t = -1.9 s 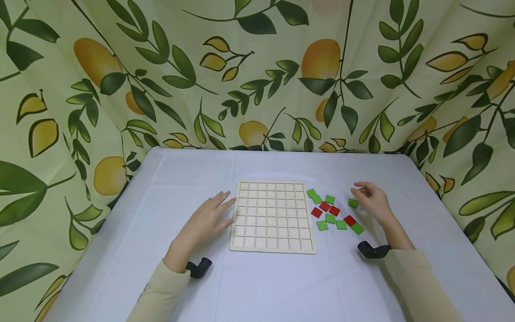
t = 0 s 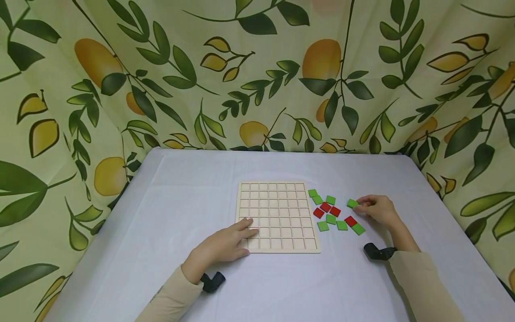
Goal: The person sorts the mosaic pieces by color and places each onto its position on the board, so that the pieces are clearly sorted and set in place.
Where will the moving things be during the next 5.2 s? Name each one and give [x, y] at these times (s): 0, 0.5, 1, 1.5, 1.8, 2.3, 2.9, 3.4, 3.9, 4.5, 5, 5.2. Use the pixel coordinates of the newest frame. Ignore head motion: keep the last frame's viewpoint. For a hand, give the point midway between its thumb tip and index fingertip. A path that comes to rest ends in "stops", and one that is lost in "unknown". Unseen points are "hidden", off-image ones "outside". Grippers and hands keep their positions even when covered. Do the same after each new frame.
green square mosaic tile: [352, 204] [344, 202] [332, 202] [317, 203] [308, 205] [294, 205] [283, 204] [277, 202] [270, 201] [265, 201] stops
right hand: [361, 207] [352, 205] [340, 205] [325, 207] [316, 208] [301, 210] [289, 207] [282, 205] [275, 203] [270, 204] stops

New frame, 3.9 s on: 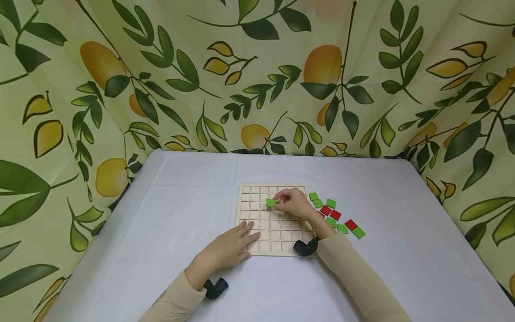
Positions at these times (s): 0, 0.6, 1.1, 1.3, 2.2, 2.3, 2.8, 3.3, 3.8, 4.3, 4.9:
right hand: [275, 206] [271, 206] [270, 206] [269, 206] [269, 207] [269, 207] [270, 208] [277, 208] [286, 210] [298, 212] [318, 205]

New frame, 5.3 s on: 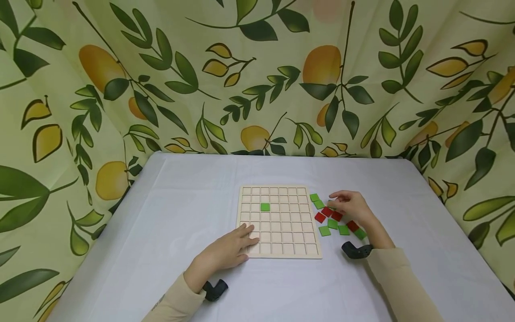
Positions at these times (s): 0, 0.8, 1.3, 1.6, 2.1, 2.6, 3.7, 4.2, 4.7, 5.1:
green square mosaic tile: [331, 204] [332, 203] [332, 203] [332, 203] [332, 203] [332, 203] [320, 204] [313, 205] [305, 206] [299, 206]
right hand: [332, 201] [339, 205] [339, 204] [339, 205] [339, 205] [339, 205] [327, 207] [319, 209] [312, 209] [305, 209]

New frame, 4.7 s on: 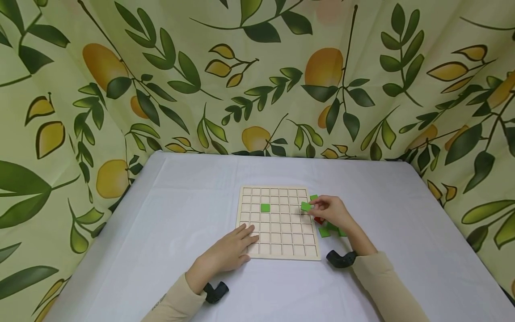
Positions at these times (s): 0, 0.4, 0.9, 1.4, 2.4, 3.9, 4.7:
green square mosaic tile: [306, 207] [300, 207] [294, 206] [290, 205] [281, 204] [275, 207] [275, 208]
right hand: [312, 210] [306, 210] [300, 210] [296, 209] [287, 209] [281, 209] [285, 210]

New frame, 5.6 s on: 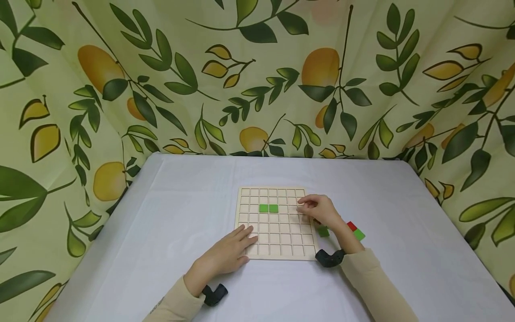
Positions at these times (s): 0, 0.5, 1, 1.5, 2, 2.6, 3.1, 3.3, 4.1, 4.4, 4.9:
right hand: [301, 208] [312, 203] [319, 197] [319, 199] [318, 200] [318, 199] [322, 193] stops

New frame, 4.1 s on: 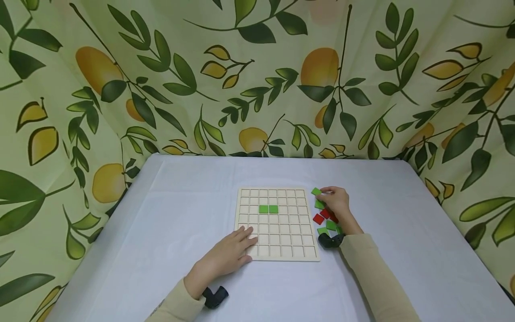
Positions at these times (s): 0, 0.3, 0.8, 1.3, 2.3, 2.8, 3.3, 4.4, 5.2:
green square mosaic tile: [316, 192] [315, 192] [314, 193] [311, 195] [302, 200] [296, 204] [289, 208] [284, 208] [283, 209]
right hand: [323, 194] [323, 194] [321, 195] [318, 197] [309, 202] [301, 206] [294, 211] [289, 210] [288, 210]

